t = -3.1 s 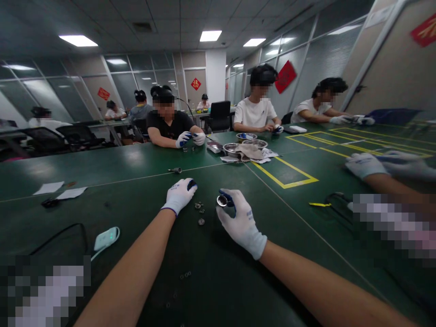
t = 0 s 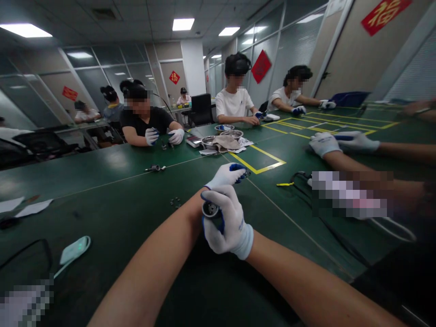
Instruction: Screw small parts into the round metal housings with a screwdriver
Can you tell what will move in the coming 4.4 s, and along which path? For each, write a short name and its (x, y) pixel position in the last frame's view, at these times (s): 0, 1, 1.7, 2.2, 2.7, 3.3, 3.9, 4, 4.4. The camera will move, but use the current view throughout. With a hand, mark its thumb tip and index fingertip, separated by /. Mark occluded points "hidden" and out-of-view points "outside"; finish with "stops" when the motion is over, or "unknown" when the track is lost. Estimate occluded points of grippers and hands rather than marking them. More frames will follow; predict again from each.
round metal housing with black body: (212, 211) (208, 196) (198, 199) (195, 204) (199, 210) (201, 215) (207, 199) (208, 200) (204, 206)
small metal gear: hidden hidden hidden (169, 201) (190, 208) hidden hidden hidden hidden
right hand: (205, 221)/(199, 194) (204, 200)/(200, 188) (192, 206)/(193, 192) (191, 211)/(189, 202) (190, 217)/(195, 216) (192, 220)/(195, 217) (201, 202)/(202, 201) (201, 203)/(202, 202) (199, 210)/(197, 208)

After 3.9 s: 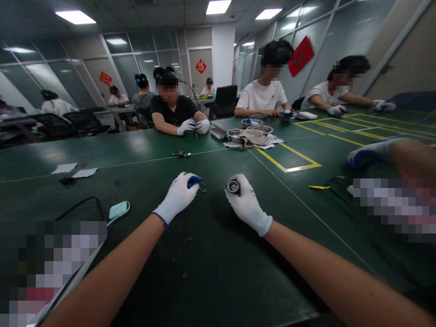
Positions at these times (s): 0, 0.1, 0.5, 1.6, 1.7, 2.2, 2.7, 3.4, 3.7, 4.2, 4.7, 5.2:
round metal housing with black body: (234, 187) (234, 187) (230, 193) (230, 196) (230, 196) (230, 197) (227, 202) (226, 201) (228, 196) stops
small metal gear: (200, 188) (200, 188) (199, 187) (226, 194) (226, 195) hidden hidden hidden hidden hidden hidden hidden
small metal gear: (204, 191) (204, 191) (204, 191) (204, 191) (204, 191) (204, 191) (204, 191) (204, 191) (204, 191) (202, 191) (218, 187) hidden
left hand: (198, 185)/(201, 181) (197, 191)/(198, 184) (196, 188)/(196, 185) (225, 196)/(229, 191) (226, 198)/(230, 192) (226, 200)/(229, 201) (224, 205)/(224, 208) (224, 203)/(222, 194) (201, 189)/(205, 182) (199, 192)/(201, 187) (218, 189)/(218, 185) (227, 197)/(226, 199)
right hand: (227, 189)/(228, 188) (227, 190)/(229, 189) (225, 195)/(224, 193) (222, 200)/(227, 201) (222, 200)/(227, 201) (222, 203)/(225, 201) (217, 209)/(218, 207) (218, 207)/(220, 206) (224, 203)/(223, 199) (224, 202)/(224, 199) (223, 204)/(224, 201) (219, 202)/(223, 201)

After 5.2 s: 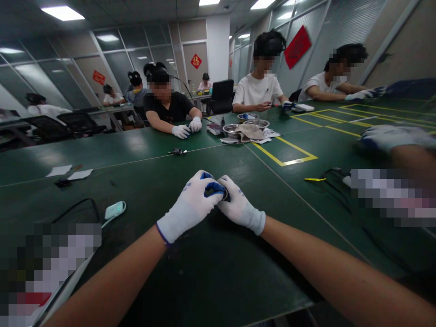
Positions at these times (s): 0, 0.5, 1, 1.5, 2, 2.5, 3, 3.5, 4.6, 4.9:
round metal housing with black body: (224, 193) (223, 193) (220, 192) (223, 192) (228, 188) (225, 188) (171, 168) (172, 169) (173, 159) (174, 158)
left hand: (221, 193)/(220, 195) (219, 193)/(218, 194) (220, 191)/(215, 188) (220, 189)/(215, 186) (220, 195)/(225, 189) (218, 196)/(221, 180) (179, 170)/(175, 163) (175, 173)/(174, 164) (176, 164)/(175, 157) (177, 163)/(175, 154)
right hand: (215, 198)/(218, 197) (216, 198)/(216, 195) (216, 197)/(215, 193) (210, 197)/(212, 193) (211, 196)/(215, 192) (210, 195)/(213, 182) (211, 194)/(210, 173) (196, 201)/(195, 180) (230, 181)/(239, 171) (215, 181)/(221, 172)

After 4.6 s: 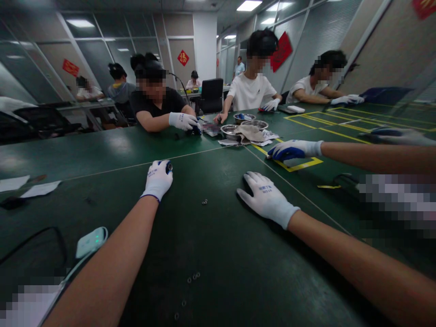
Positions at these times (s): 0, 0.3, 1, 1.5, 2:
round metal housing with black body: (168, 167) (169, 166) (164, 159) stops
round metal housing with black body: hidden (271, 160) (262, 156) (239, 169) (205, 190)
left hand: (170, 171)/(168, 162) (171, 169)/(168, 159) (169, 174)/(168, 166) (184, 182)/(182, 173) (196, 190)/(198, 189)
right hand: (236, 190)/(242, 177) (219, 191)/(223, 179) (262, 147)/(279, 149) (233, 162)/(240, 160) (202, 175)/(212, 177)

